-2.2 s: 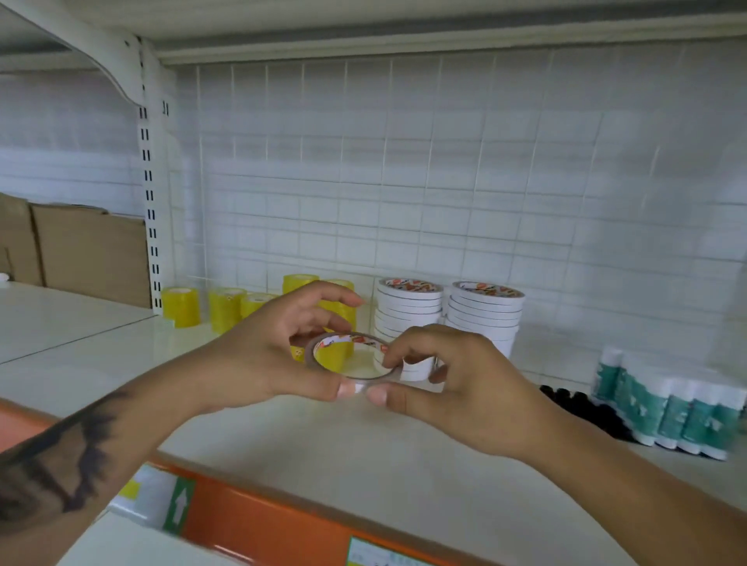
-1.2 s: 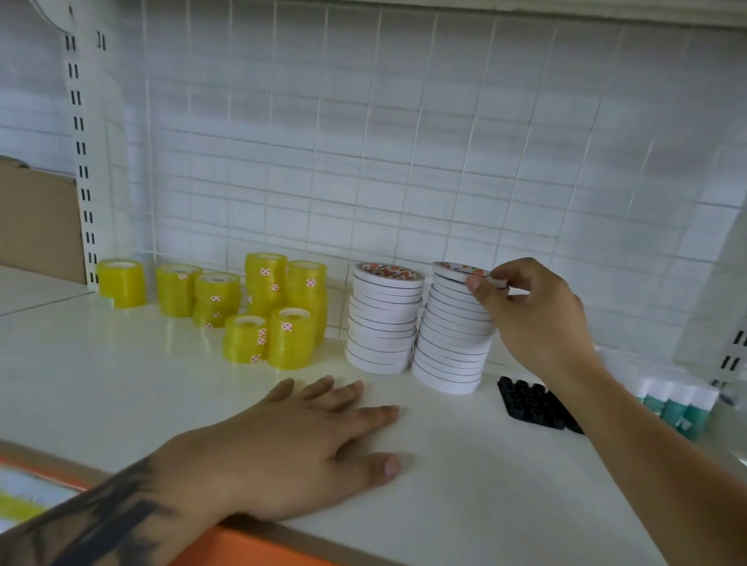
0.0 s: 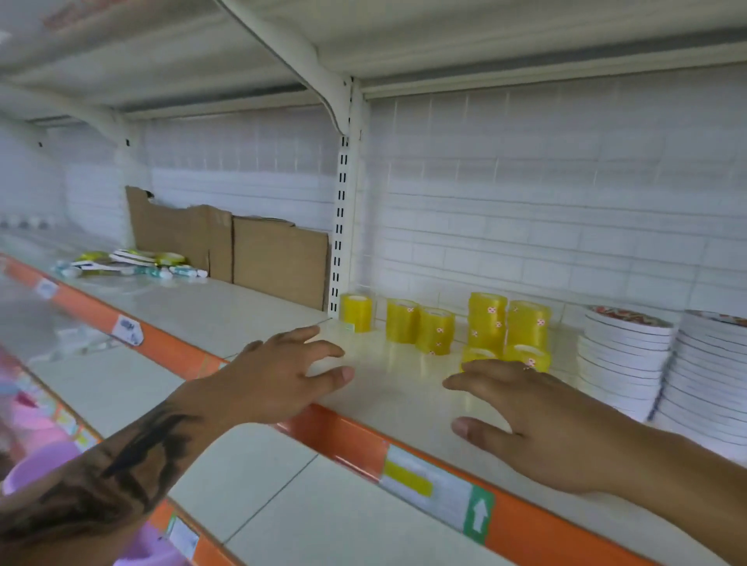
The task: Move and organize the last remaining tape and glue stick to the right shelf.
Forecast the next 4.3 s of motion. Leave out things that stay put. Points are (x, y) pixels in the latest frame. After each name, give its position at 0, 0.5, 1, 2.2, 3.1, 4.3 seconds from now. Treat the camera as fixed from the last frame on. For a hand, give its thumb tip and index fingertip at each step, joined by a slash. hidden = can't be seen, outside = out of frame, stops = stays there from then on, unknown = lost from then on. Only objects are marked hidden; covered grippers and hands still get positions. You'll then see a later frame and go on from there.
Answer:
white tape roll: hidden hidden hidden (97, 261) (89, 275) (389, 343)
white tape roll: hidden hidden hidden (126, 253) (154, 285) (465, 395)
left hand: (355, 371)/(348, 350) (71, 319)/(99, 321) (61, 285)/(66, 285) (99, 267)/(101, 263) (94, 285)/(87, 283) (390, 362)/(380, 355)
right hand: (458, 422)/(441, 375) (158, 322)/(189, 315) (100, 295)/(122, 287) (129, 255)/(146, 258) (153, 298)/(168, 291) (471, 426)/(496, 416)

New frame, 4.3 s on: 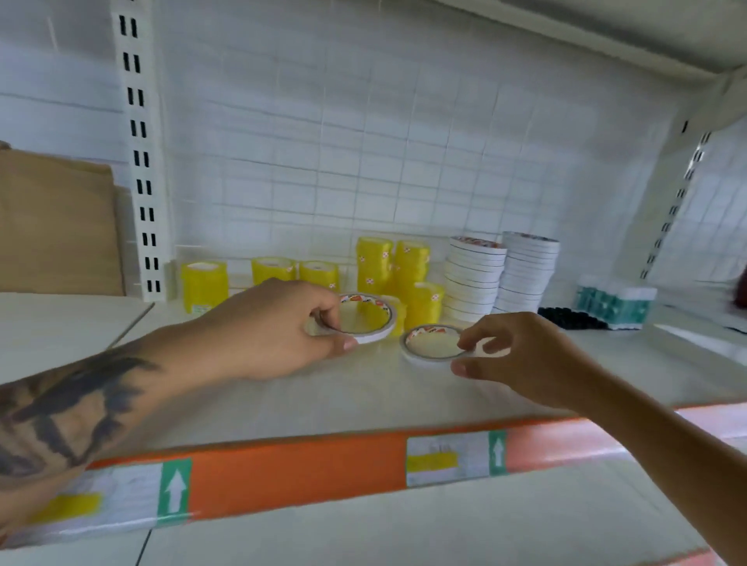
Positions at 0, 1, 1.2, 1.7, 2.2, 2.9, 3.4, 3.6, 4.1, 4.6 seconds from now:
white tape roll: (357, 319) (497, 272) (520, 270) (523, 236) stops
white tape roll: (435, 345) (508, 344) (508, 344) (508, 344) (511, 345) (507, 312) (506, 289) (518, 232) (482, 233) (480, 238)
left hand: (358, 340)/(334, 335) (534, 279)/(515, 276) (559, 275)/(535, 267) (559, 279)/(537, 237) (542, 365)/(524, 314) (529, 340)/(525, 276) (536, 305)/(524, 247) (530, 300)/(492, 247) (485, 388)/(453, 340) (488, 385)/(447, 341)
right hand: (449, 371)/(462, 354) (592, 282)/(572, 276) (590, 276)/(556, 248) (586, 250)/(568, 244) (551, 229)/(545, 236) (542, 311)/(530, 292) (535, 303)/(520, 290) (541, 255)/(533, 241) (501, 234)/(499, 233) (501, 243)/(490, 236)

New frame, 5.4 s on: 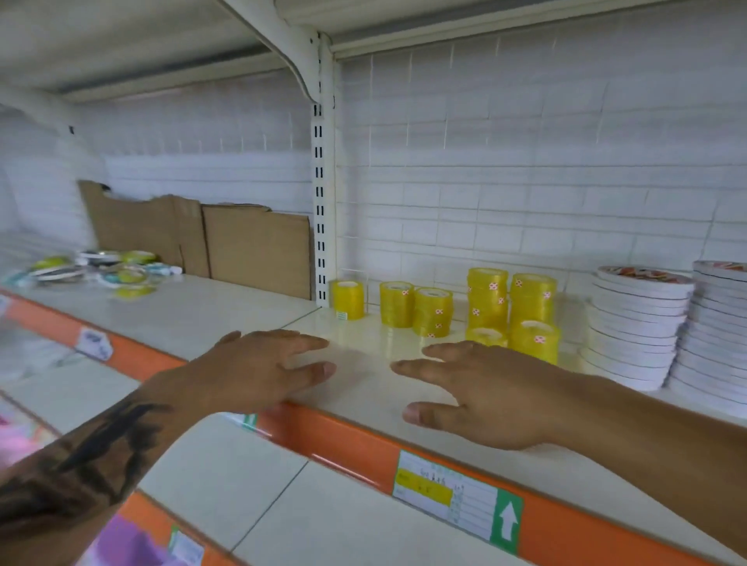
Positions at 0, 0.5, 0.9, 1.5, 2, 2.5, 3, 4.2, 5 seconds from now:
white tape roll: (123, 279) (123, 279) (123, 279) (123, 277) (163, 266) (311, 337) (446, 395) (451, 400) (451, 400)
small yellow tape roll: (133, 291) (133, 291) (133, 291) (137, 296) (206, 295) (377, 342) (509, 369) (481, 378) (471, 338)
left hand: (334, 359)/(331, 335) (147, 326)/(152, 320) (65, 288)/(74, 300) (104, 284)/(110, 284) (144, 276)/(142, 278) (289, 344)/(286, 346) (432, 409)/(428, 408) (485, 345)/(491, 325) (474, 361)/(474, 343)
right hand: (407, 414)/(390, 357) (228, 372)/(238, 334) (114, 308)/(142, 289) (115, 295)/(129, 293) (178, 300)/(195, 294) (350, 353)/(375, 346) (502, 385)/(515, 370) (553, 410)/(562, 384) (554, 415)/(552, 402)

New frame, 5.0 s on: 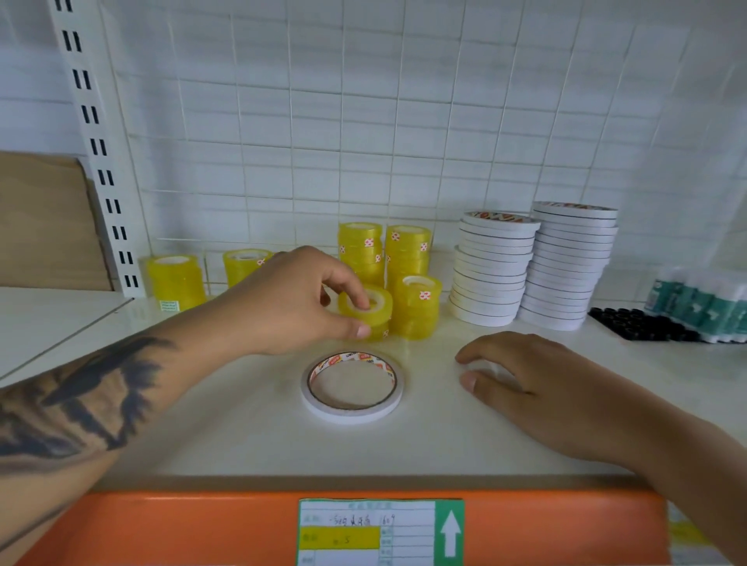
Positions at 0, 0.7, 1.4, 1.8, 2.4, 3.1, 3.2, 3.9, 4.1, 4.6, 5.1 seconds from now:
white tape roll: (353, 386) (353, 386) (358, 390) (412, 347) (590, 172) (574, 201) stops
left hand: (372, 333)/(369, 311) (385, 308)/(371, 268) (353, 445)/(392, 345) (425, 398)/(441, 289) (475, 466)/(504, 381) (439, 427)/(458, 383) (447, 434)/(460, 392) (191, 415)/(219, 375) outside/(10, 394) outside outside
right hand: (465, 374)/(453, 358) (467, 375)/(454, 357) (460, 376)/(450, 352) (450, 392)/(438, 342) (588, 177)/(604, 172) (576, 206)/(592, 200) (577, 206)/(594, 199) (312, 362)/(302, 278) (99, 401)/(120, 311) outside outside

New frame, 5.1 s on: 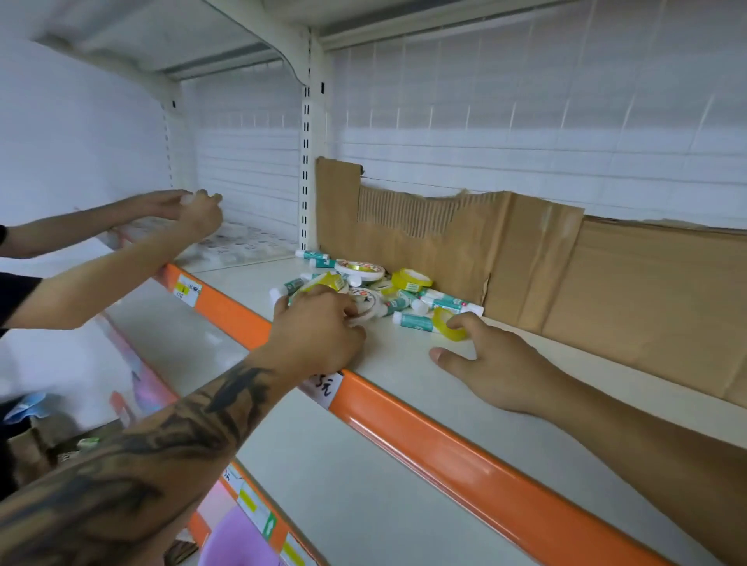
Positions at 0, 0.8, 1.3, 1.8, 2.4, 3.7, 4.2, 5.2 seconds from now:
white tape roll: (360, 306) (412, 308) (648, 430) hidden hidden hidden hidden hidden
small yellow tape roll: (449, 324) (488, 352) outside hidden hidden hidden hidden hidden
left hand: (357, 326)/(360, 314) (410, 314)/(409, 313) (617, 446)/(627, 443) unknown
right hand: (432, 349)/(446, 326) (478, 355)/(501, 361) outside unknown

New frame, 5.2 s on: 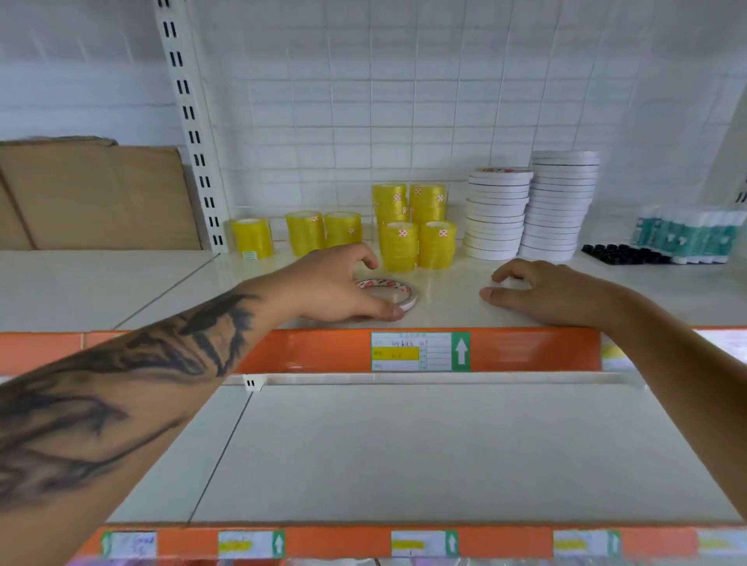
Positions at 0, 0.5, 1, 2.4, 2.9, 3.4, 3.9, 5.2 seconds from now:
white tape roll: (384, 295) (251, 284) (99, 274) (499, 158) (497, 162) (494, 160) hidden hidden
left hand: (406, 315)/(382, 270) (270, 323)/(262, 243) (88, 318)/(130, 223) (418, 291)/(409, 271) (414, 296)/(407, 273) (249, 286)/(242, 279) outside outside
right hand: (478, 286)/(487, 280) (418, 280)/(425, 272) (110, 310)/(152, 278) (490, 163)/(511, 161) (493, 168)/(509, 164) (337, 240)/(330, 206) outside outside

